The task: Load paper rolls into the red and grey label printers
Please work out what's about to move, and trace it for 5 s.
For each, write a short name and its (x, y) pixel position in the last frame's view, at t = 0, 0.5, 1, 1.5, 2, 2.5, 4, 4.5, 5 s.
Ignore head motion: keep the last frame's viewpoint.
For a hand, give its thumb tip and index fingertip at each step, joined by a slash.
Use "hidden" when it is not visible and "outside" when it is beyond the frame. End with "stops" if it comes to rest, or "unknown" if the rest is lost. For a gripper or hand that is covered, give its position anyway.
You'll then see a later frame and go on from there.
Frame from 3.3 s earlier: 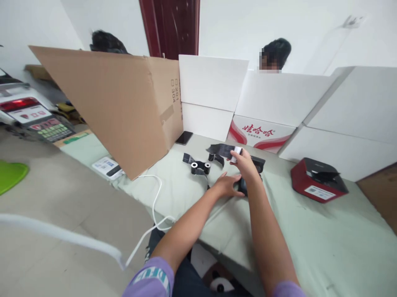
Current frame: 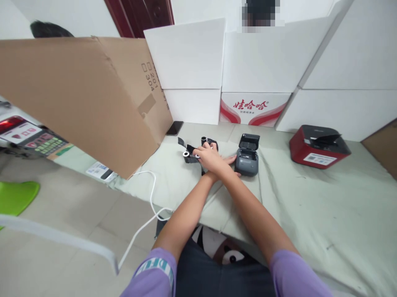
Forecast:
grey label printer: (247, 162) (247, 162) (247, 162) (247, 162) (248, 162) (248, 161) (248, 159) (268, 156) (336, 187)
paper roll with black printed tail: (197, 154) (227, 132) (262, 131) (246, 148) (247, 155) hidden hidden hidden hidden
right hand: (200, 157)/(194, 156) (224, 131)/(226, 116) (263, 130)/(261, 116) (249, 151)/(241, 145) (245, 143)/(242, 139) (249, 141)/(247, 142) unknown

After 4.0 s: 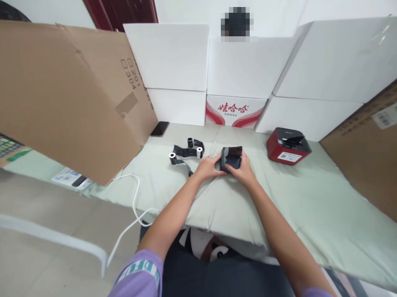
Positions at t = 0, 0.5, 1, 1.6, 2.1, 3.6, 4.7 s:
grey label printer: (231, 159) (249, 156) (301, 180) stops
red label printer: (288, 146) (288, 146) (288, 146) (293, 148) (276, 135) (242, 156) (243, 154)
left hand: (226, 174)/(223, 154) (226, 172)/(225, 156) (226, 170)/(226, 158) (278, 137)/(270, 137) (262, 140)/(261, 134) (223, 159)/(225, 164) (223, 159)/(223, 166)

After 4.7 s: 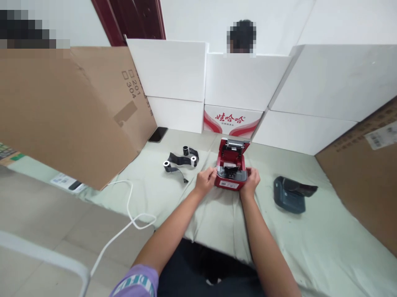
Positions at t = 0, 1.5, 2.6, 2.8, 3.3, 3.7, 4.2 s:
paper roll with black tail: (194, 161) (194, 161) (194, 161) (194, 161) (194, 161) (195, 160) (190, 138)
thick paper roll with black tail: (230, 167) (227, 166) (177, 163) (169, 161) (184, 166) hidden hidden
left hand: (215, 171)/(215, 177) (218, 168)/(221, 165) (184, 163)/(182, 159) (176, 161)/(174, 159) (187, 171)/(185, 166) (195, 163)/(199, 161) (185, 139)/(186, 141)
right hand: (252, 169)/(246, 170) (242, 167)/(242, 163) (243, 166)/(241, 165) stops

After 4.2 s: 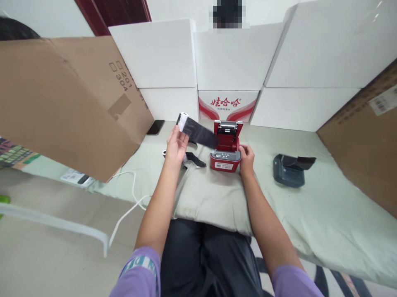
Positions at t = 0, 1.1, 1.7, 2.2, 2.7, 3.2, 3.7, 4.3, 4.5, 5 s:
paper roll with black tail: (183, 122) (224, 135) (223, 146) (224, 149) (223, 152) hidden hidden hidden hidden hidden
left hand: (178, 123)/(180, 126) (229, 135)/(225, 135) (225, 145)/(229, 142) (227, 149)/(227, 146) (223, 126)/(226, 125) (226, 138)/(230, 141) (227, 142)/(230, 147) (224, 145)/(230, 149) (216, 145)/(225, 142) (228, 164)/(214, 141)

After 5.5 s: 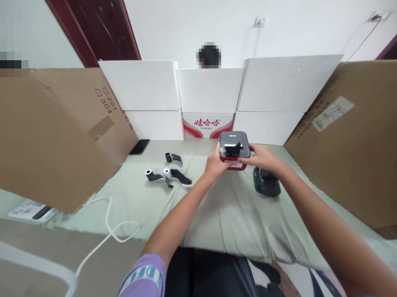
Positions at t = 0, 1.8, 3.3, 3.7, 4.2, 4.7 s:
grey label printer: (267, 182) (218, 170) stops
red label printer: (234, 149) (244, 151) stops
left hand: (237, 162)/(221, 140) (219, 183)/(210, 165) stops
right hand: (238, 159)/(240, 152) (227, 166)/(228, 161) stops

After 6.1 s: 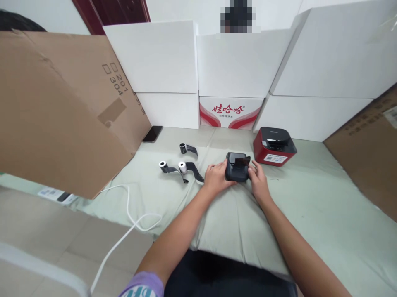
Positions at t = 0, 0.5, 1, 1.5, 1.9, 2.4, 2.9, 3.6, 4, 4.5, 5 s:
paper roll with black printed tail: hidden hidden hidden hidden hidden (238, 160) (238, 160) (237, 158) (237, 158) (229, 136) (193, 147)
right hand: (249, 167)/(251, 160) (248, 167)/(250, 160) (247, 167)/(249, 160) (248, 168)/(246, 162) (250, 167)/(246, 160) (251, 164)/(247, 155) (244, 149)/(242, 146) (235, 162)/(236, 158) (234, 158)/(235, 155) (226, 136)/(228, 126) (193, 149)/(197, 142)

